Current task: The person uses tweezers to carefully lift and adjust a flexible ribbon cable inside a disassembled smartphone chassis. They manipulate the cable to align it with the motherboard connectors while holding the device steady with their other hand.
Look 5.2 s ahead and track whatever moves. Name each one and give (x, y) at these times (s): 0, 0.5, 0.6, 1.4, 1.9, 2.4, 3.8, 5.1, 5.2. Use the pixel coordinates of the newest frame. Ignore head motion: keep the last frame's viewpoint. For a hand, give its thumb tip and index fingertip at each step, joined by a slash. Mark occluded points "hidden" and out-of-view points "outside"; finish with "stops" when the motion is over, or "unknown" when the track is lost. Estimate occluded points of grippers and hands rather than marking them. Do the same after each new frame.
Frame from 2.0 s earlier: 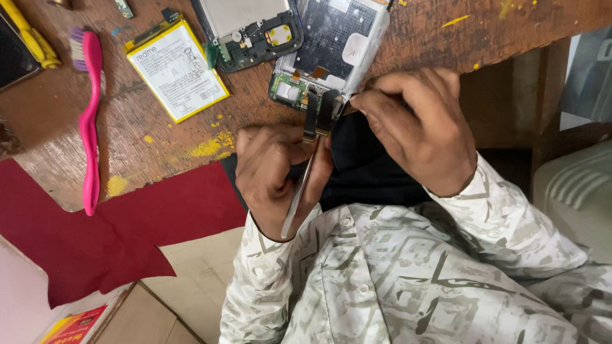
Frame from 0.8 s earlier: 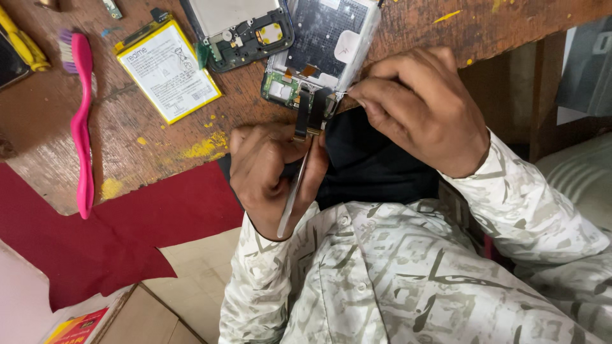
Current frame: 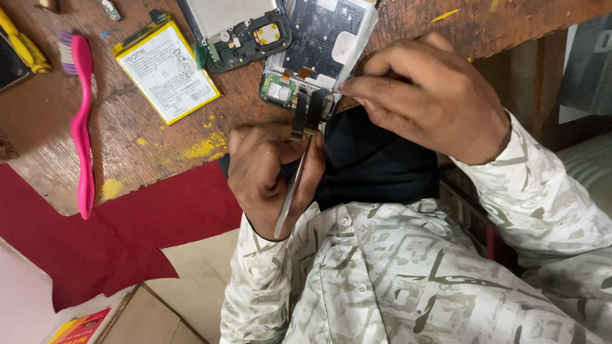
metal tweezers: (294, 185) (294, 186) (295, 184) (310, 175) (311, 175) (312, 173) (312, 172) (338, 182) (337, 185)
phone chassis with ribbon cables: (321, 45) (324, 44) (324, 44) (323, 44) (324, 43) (327, 41) (333, 17) (338, 15) (339, 21)
left hand: (321, 140)/(300, 152) (322, 140)/(302, 152) (323, 141)/(302, 152) (329, 146)/(311, 159) (329, 145)/(311, 156) (330, 143)/(312, 156) (331, 141)/(313, 154) (345, 153)/(337, 154) (341, 150)/(334, 156)
right hand: (364, 104)/(349, 87) (371, 107)/(355, 93) (372, 108)/(355, 95) (370, 106)/(356, 95) (368, 104)/(358, 89) (373, 91)/(362, 77) (364, 83)/(365, 59) (343, 86)/(361, 65) (339, 89)/(355, 68)

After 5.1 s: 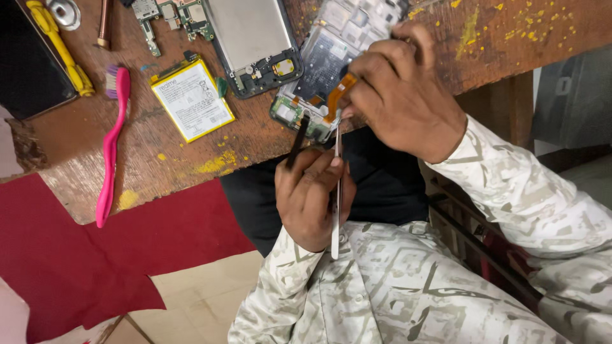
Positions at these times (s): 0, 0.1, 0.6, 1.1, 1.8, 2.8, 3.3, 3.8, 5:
metal tweezers: (338, 187) (337, 190) (325, 195) (324, 194) (323, 195) (324, 192) (322, 196) (311, 200) (334, 197)
phone chassis with ribbon cables: (338, 55) (339, 60) (342, 71) stops
left hand: (344, 164)/(337, 162) (340, 162)/(335, 164) (337, 158)/(326, 164) (336, 148)/(326, 156) (334, 140)/(329, 148) (333, 157)/(324, 164) (329, 164)/(321, 168) (321, 166)/(313, 167) (340, 173)/(332, 169)
right hand: (341, 111)/(356, 94) (339, 113)/(352, 96) (334, 124)/(356, 106) (333, 125)/(349, 107) (333, 129)/(350, 108) (332, 127)/(344, 104) (333, 127)/(349, 106) (331, 131)/(349, 111) (334, 127)/(351, 104)

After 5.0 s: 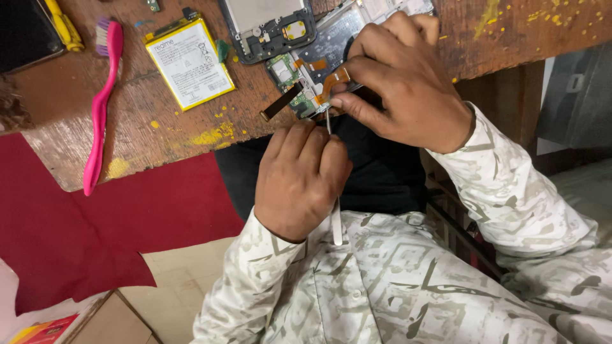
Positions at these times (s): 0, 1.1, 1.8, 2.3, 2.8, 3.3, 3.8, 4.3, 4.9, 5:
metal tweezers: (334, 177) (315, 175) (307, 172) (314, 178) (312, 173) (309, 172) (311, 170) stops
left hand: (341, 152)/(333, 147) (326, 143)/(321, 146) (323, 142)/(315, 142) (325, 143)/(318, 138) (325, 141)/(317, 137) (320, 140)/(313, 136) (325, 137)/(318, 137) (328, 136)/(322, 133) stops
right hand: (336, 104)/(356, 81) (336, 107)/(354, 86) (332, 107)/(352, 82) (360, 96)/(368, 83) (346, 124)/(344, 98) (355, 91)/(355, 84) (373, 87)/(360, 74) (390, 81)/(368, 69) (377, 88)/(355, 78) (370, 94)/(353, 82)

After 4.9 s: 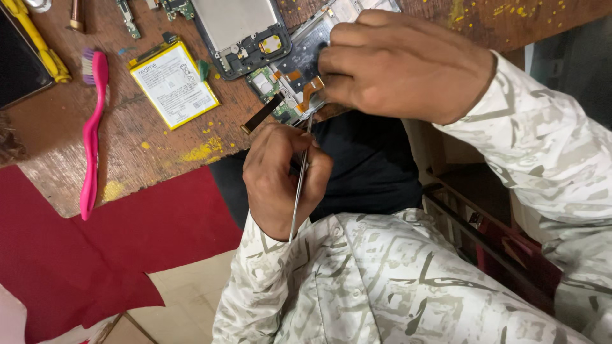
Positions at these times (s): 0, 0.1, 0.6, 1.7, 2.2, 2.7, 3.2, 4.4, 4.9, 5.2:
metal tweezers: (300, 180) (300, 179) (300, 181) (296, 183) (289, 176) (281, 179) (278, 189) (228, 208) (286, 189) (288, 178)
phone chassis with ribbon cables: (325, 54) (325, 54) (326, 54) (323, 63) (313, 59) (311, 65) (311, 66) (344, 50) stops
left hand: (311, 146)/(304, 144) (310, 146)/(303, 144) (312, 146)/(304, 147) (309, 148)/(302, 147) (304, 139)/(295, 140) (297, 142)/(286, 145) (296, 161)/(281, 166) (238, 182)/(218, 177) (301, 154)/(286, 154) (304, 151)/(290, 148)
right hand: (353, 96)/(331, 89) (347, 102)/(330, 93) (357, 95)/(335, 87) (407, 54)/(413, 41) (379, 67)/(384, 49) (380, 59)/(387, 32) (384, 55)/(391, 25) (355, 200)/(351, 161) (328, 145)/(330, 113) (328, 145)/(328, 122)

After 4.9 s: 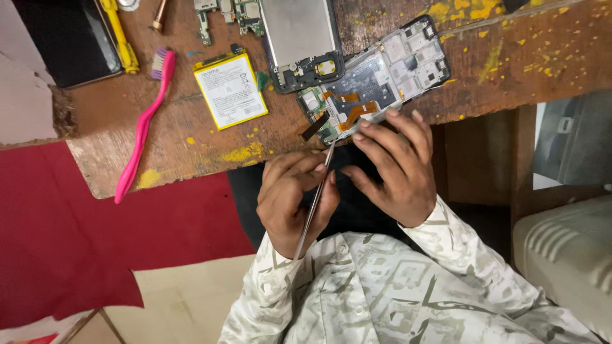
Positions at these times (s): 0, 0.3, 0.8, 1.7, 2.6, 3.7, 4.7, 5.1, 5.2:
metal tweezers: (315, 203) (316, 193) (316, 192) (320, 197) (314, 194) (312, 188) (301, 194) (306, 187) (308, 189)
left hand: (333, 172)/(321, 170) (334, 169)/(324, 165) (334, 167)/(325, 161) (335, 169)/(329, 162) (332, 168)/(324, 164) (333, 161)/(326, 159) (321, 162)/(311, 161) (324, 154)/(315, 154) (326, 158)/(316, 157)
right hand: (351, 166)/(360, 137) (349, 166)/(356, 144) (342, 163)/(355, 129) (344, 161)/(350, 130) (343, 153)/(349, 132) (346, 149)/(353, 131) (343, 155)/(346, 136) (346, 156)/(345, 141) (346, 155)/(346, 141)

